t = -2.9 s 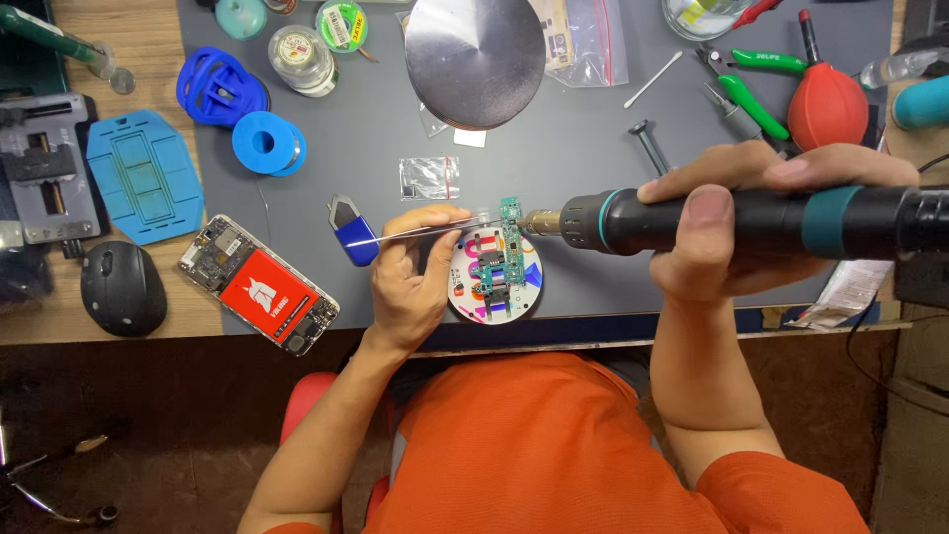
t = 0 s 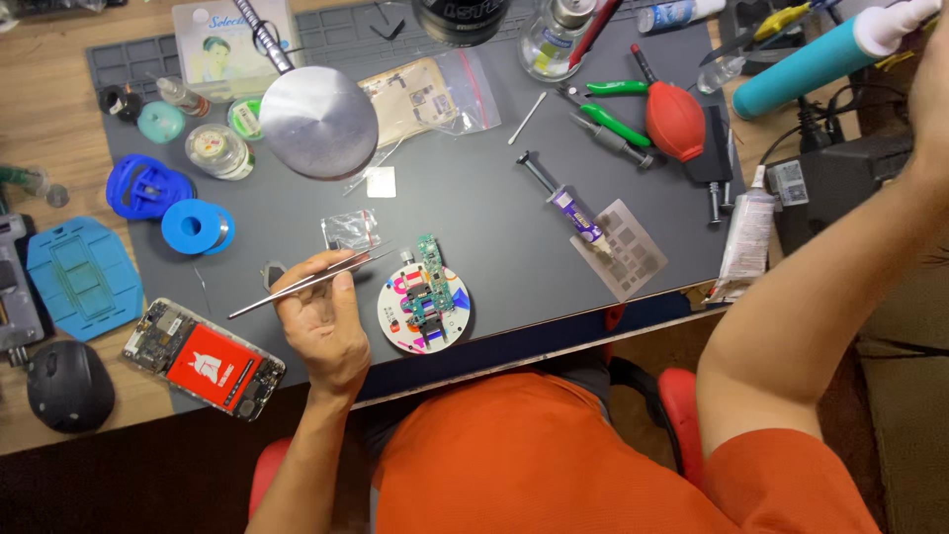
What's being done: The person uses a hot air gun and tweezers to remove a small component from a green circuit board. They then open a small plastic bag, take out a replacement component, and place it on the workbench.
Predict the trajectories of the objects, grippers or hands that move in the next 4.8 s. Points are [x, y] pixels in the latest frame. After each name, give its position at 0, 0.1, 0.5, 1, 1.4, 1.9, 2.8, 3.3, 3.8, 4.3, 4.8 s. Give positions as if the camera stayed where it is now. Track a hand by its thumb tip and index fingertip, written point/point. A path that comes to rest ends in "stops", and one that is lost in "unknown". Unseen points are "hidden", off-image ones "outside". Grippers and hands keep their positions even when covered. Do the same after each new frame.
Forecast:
metal tweezers: [308, 283] [307, 281] [295, 285] [296, 284] [294, 284] [293, 283] [300, 291] [306, 306] [315, 309] stops
round colorful holder with green circuit board: [424, 306] [424, 306] [419, 308] [429, 297] [450, 273] [453, 266] [458, 262] [462, 259] stops
left hand: [339, 274]/[321, 266] [337, 278]/[317, 270] [327, 280]/[307, 272] [329, 277]/[309, 269] [327, 279]/[307, 268] [324, 277]/[305, 269] [334, 286]/[311, 279] [342, 294]/[329, 294] [356, 299]/[342, 297] stops

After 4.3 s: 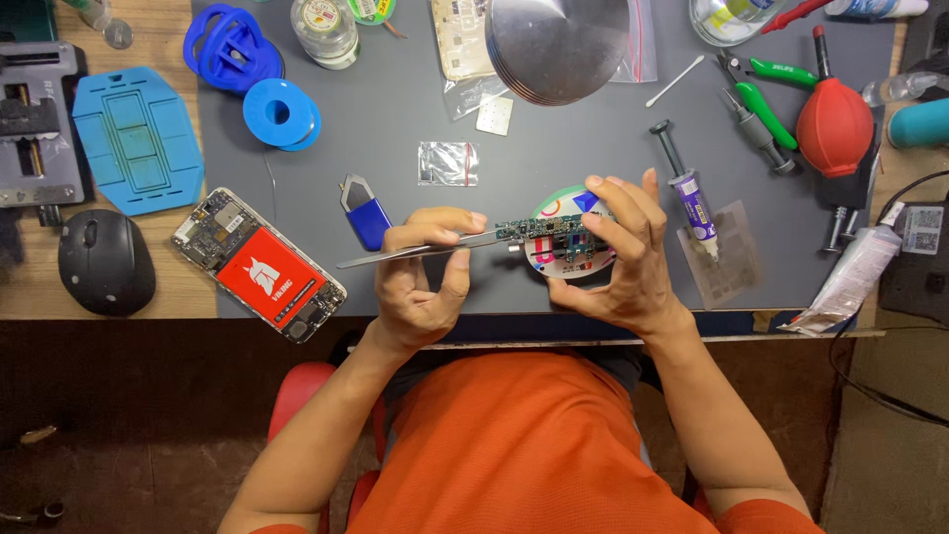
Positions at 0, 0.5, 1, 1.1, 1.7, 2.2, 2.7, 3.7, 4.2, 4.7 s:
left hand: [469, 248]/[456, 246] [469, 250]/[456, 247] [470, 250]/[457, 247] [471, 250]/[459, 247] [463, 245]/[451, 243] [462, 250]/[449, 247] [453, 253]/[440, 249] stops
right hand: [549, 261]/[582, 218] [551, 259]/[583, 221] [551, 259]/[582, 221] [551, 259]/[583, 221] [542, 275]/[597, 199] [546, 281]/[596, 197] [550, 287]/[597, 199] [552, 293]/[599, 212] [550, 282]/[595, 219] [547, 276]/[594, 221]

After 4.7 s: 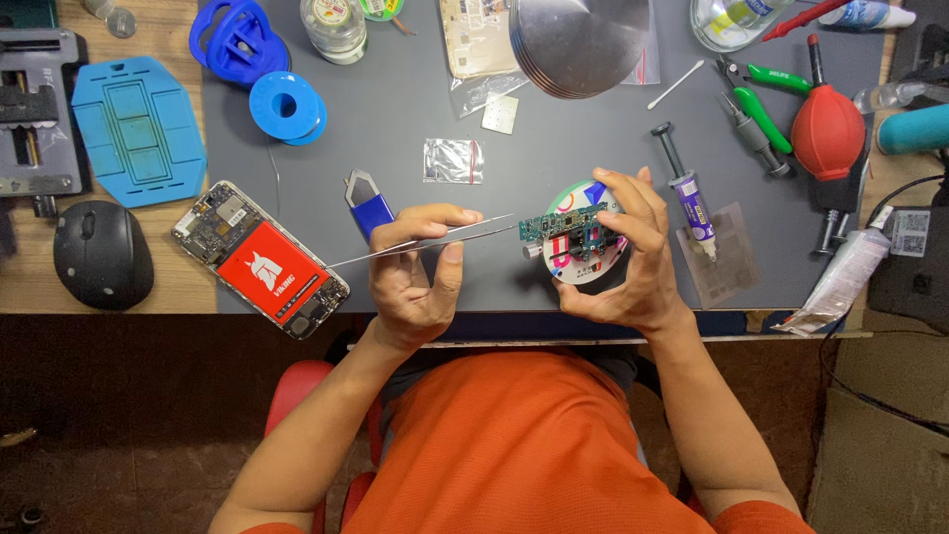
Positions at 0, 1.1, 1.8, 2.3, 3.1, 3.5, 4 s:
metal tweezers: [424, 245] [514, 296] [520, 290] [521, 289] [507, 273] [504, 250] [516, 231]
left hand: [457, 245]/[444, 239] [547, 290]/[545, 280] [551, 285]/[550, 275] [550, 284]/[549, 274] [536, 273]/[533, 262] [522, 259]/[522, 234] [535, 248]/[525, 227]
right hand: [550, 273]/[600, 219] [556, 275]/[604, 179] stops

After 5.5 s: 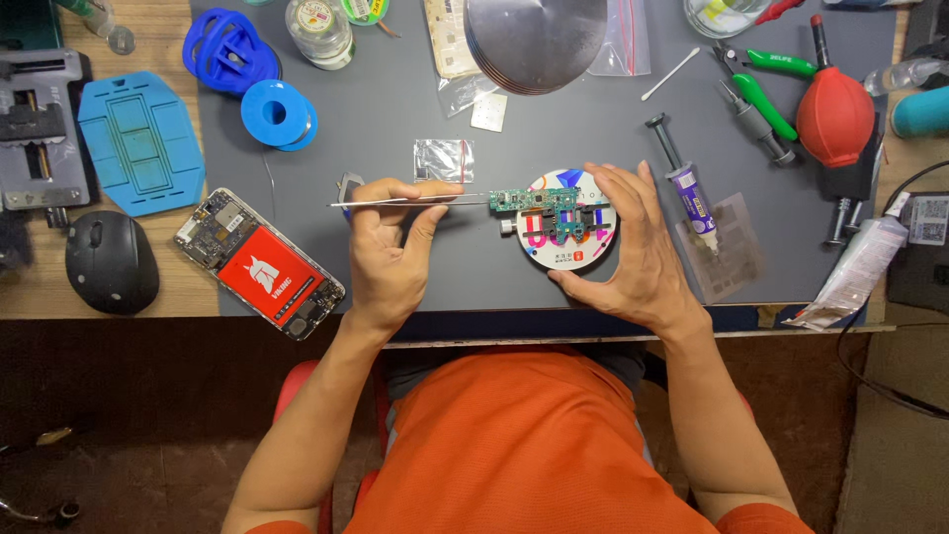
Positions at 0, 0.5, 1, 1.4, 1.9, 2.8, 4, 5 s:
right hand: [548, 270]/[593, 175] [546, 271]/[592, 174] [546, 269]/[592, 175] [546, 270]/[592, 175] [546, 271]/[591, 176] [857, 201]/[910, 131] outside [743, 112]/[717, 129]

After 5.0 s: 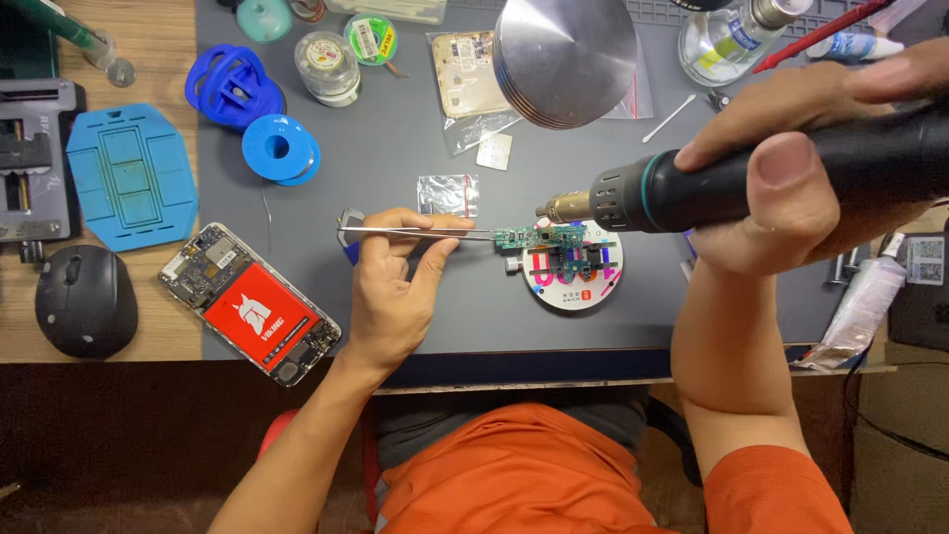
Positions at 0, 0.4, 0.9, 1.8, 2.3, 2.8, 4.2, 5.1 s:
black and teal hot air gun: [756, 178] [742, 182] [747, 169] [743, 169] [741, 169] stops
right hand: [782, 138]/[744, 158] [746, 138]/[772, 128] [741, 132]/[804, 93] [726, 128]/[697, 167] [727, 129]/[694, 164] [721, 128]/[685, 174] [715, 129]/[678, 179] [717, 129]/[699, 164]

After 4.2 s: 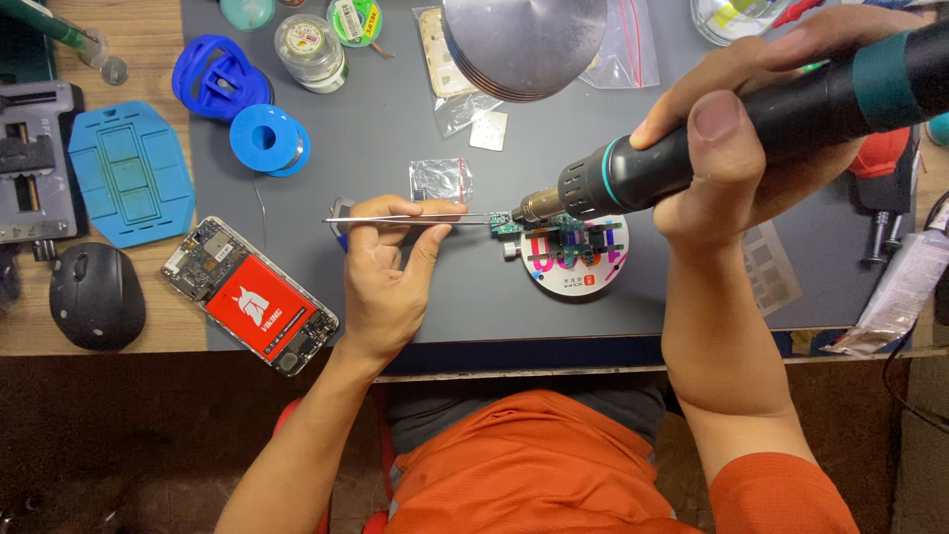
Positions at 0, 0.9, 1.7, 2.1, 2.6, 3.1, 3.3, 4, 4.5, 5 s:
right hand: [707, 94]/[672, 154] [708, 94]/[694, 135] [702, 100]/[664, 159] [707, 97]/[667, 156] [703, 99]/[670, 158] [711, 100]/[683, 163] stops

